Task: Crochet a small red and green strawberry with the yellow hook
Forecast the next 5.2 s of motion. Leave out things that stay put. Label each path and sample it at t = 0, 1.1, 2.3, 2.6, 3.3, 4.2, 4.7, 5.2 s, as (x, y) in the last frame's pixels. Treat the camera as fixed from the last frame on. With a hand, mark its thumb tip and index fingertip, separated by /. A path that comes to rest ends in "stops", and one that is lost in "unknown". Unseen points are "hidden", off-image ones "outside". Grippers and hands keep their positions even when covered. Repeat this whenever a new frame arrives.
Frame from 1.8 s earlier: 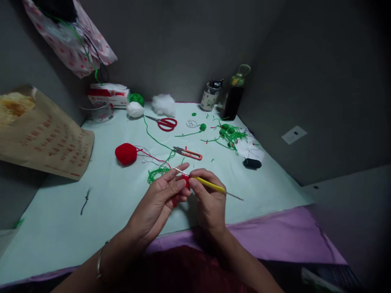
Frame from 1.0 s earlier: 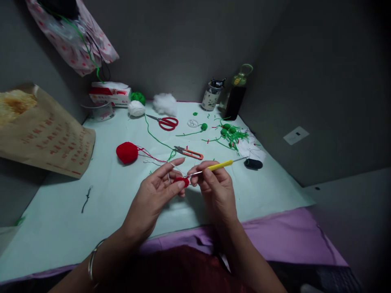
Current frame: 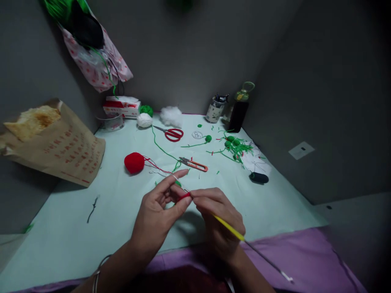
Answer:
yellow crochet hook: (229, 227) (228, 192) (222, 187) (229, 199) (219, 241) (217, 255) (226, 257) (241, 212)
small red and white crochet piece: (186, 196) (200, 198) (195, 201) (195, 198) (185, 203) (188, 204) (196, 207) (189, 206)
left hand: (194, 196)/(187, 171) (197, 197)/(194, 174) (184, 193)/(184, 175) (181, 183)/(181, 175) (178, 177)/(181, 172) (191, 194)/(190, 170) (195, 204)/(193, 174) (193, 205)/(187, 172)
right hand: (198, 208)/(193, 199) (208, 192)/(205, 192) (205, 192)/(201, 196) (206, 197)/(199, 198) (198, 216)/(187, 209) (198, 222)/(189, 210) (197, 221)/(194, 210) (214, 207)/(206, 206)

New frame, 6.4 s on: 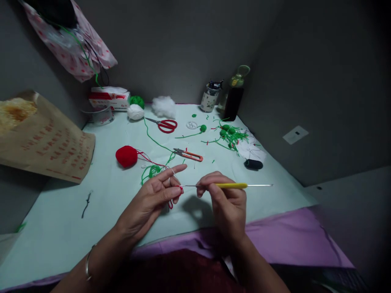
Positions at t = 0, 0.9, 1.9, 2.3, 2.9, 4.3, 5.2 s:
yellow crochet hook: (230, 186) (225, 177) (234, 213) (233, 187) (207, 236) (225, 176) (230, 204)
small red and white crochet piece: (180, 190) (186, 193) (187, 190) (188, 195) (190, 193) (188, 191) (185, 189)
left hand: (183, 187)/(184, 165) (186, 187)/(185, 166) (189, 191)/(184, 164) (186, 186)/(190, 165) (191, 192)/(189, 168) (187, 186)/(189, 171) (189, 184)/(191, 170)
right hand: (210, 184)/(203, 185) (209, 179)/(202, 183) (201, 197)/(193, 194) (210, 188)/(201, 191) (192, 203)/(183, 197) (210, 177)/(203, 179) (201, 193)/(191, 190)

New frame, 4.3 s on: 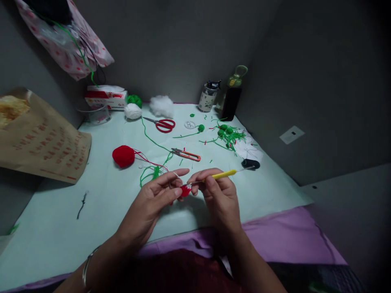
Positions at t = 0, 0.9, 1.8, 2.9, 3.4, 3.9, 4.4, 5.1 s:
yellow crochet hook: (222, 175) (226, 204) (218, 185) (200, 230) (221, 193) (218, 187) (228, 179) (222, 185)
right hand: (207, 176)/(200, 179) (198, 193)/(188, 189) (197, 182)/(189, 183) (188, 201)/(177, 193) (194, 190)/(185, 186) (198, 182)/(191, 183) (209, 181)/(199, 182) (202, 182)/(192, 183)

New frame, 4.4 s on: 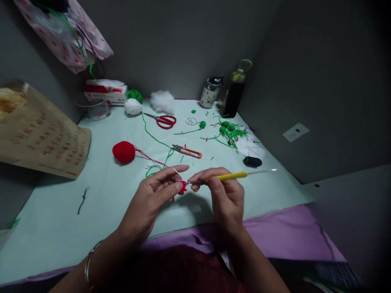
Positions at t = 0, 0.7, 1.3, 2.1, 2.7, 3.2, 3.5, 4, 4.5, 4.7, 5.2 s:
yellow crochet hook: (231, 176) (225, 182) (221, 182) (233, 213) (228, 189) (232, 195) (220, 186) (245, 162) (254, 159) (257, 157) (254, 170)
small red and white crochet piece: (183, 187) (185, 186) (187, 188) (184, 186) (188, 188) (182, 184) (188, 190) (235, 171) (284, 165) (245, 165) (223, 182)
left hand: (185, 181)/(187, 167) (188, 182)/(186, 162) (189, 182)/(189, 166) (188, 185)/(186, 165) (192, 186)/(190, 166) (187, 180)/(190, 169) (192, 185)/(190, 166) (156, 169)/(164, 153) (104, 140)/(107, 128) (150, 146)/(159, 134) (186, 146)/(202, 148)
right hand: (211, 178)/(201, 179) (204, 179)/(194, 180) (202, 179)/(195, 179) (200, 197)/(189, 189) (203, 182)/(195, 179) (205, 186)/(196, 181) (200, 181)/(194, 180) (237, 166)/(234, 168) (277, 161)/(278, 161) (251, 159)/(243, 161) (235, 169)/(226, 173)

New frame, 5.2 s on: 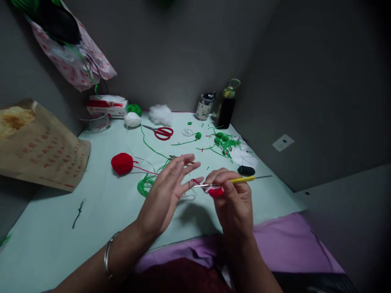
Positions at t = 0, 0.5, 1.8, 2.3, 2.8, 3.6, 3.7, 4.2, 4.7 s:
yellow crochet hook: (241, 180) (237, 178) (223, 187) (231, 182) (229, 221) (212, 217) (233, 191) (223, 186) (233, 194)
small red and white crochet piece: (214, 191) (213, 188) (188, 192) (185, 192) (186, 191) (183, 190) (181, 187) (188, 191) (184, 193)
left hand: (181, 158)/(196, 160) (179, 172)/(185, 179) (193, 191)/(189, 168) (190, 186)/(188, 170) (192, 192)/(184, 168) (189, 186)/(189, 176) (187, 183)/(187, 173) (192, 191)/(188, 170) (186, 188)/(185, 171)
right hand: (225, 179)/(217, 183) (221, 176)/(215, 180) (206, 184)/(200, 184) (214, 183)/(204, 186) (198, 201)/(187, 196) (196, 195)/(188, 188) (209, 186)/(201, 185) (204, 185)/(197, 184) (212, 190)/(201, 188)

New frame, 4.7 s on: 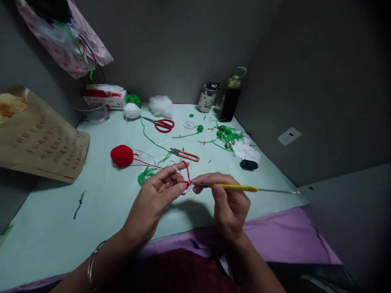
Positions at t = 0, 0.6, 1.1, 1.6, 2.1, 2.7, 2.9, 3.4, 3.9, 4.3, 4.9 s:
yellow crochet hook: (237, 188) (231, 186) (233, 188) (209, 181) (157, 136) (172, 144) (174, 145) (177, 147) (180, 149) (166, 154) (153, 189)
small red and white crochet piece: (185, 186) (185, 186) (182, 185) (182, 187) (139, 140) (156, 152) (159, 153) (161, 156) (162, 156) (150, 153) (139, 166)
orange thread snips: (186, 155) (186, 155) (186, 155) (186, 155) (178, 147) (172, 155) (173, 156) (172, 157) (173, 158) (184, 149) (184, 146)
left hand: (187, 181)/(186, 164) (188, 181)/(185, 176) (188, 180)/(189, 167) (185, 175)/(178, 177) (145, 133)/(136, 131) (155, 144)/(152, 144) (159, 145)/(156, 145) (162, 147)/(161, 146) (163, 148)/(161, 148) (152, 142)/(146, 146) (150, 152)/(143, 160)
right hand: (214, 184)/(203, 182) (206, 183)/(196, 182) (207, 183)/(199, 179) (189, 184)/(183, 176) (185, 153)/(182, 155) (174, 158)/(170, 164) (172, 161)/(172, 157) (170, 163)/(170, 154) (170, 164)/(169, 159) (178, 155)/(179, 154) (184, 147)/(176, 155)

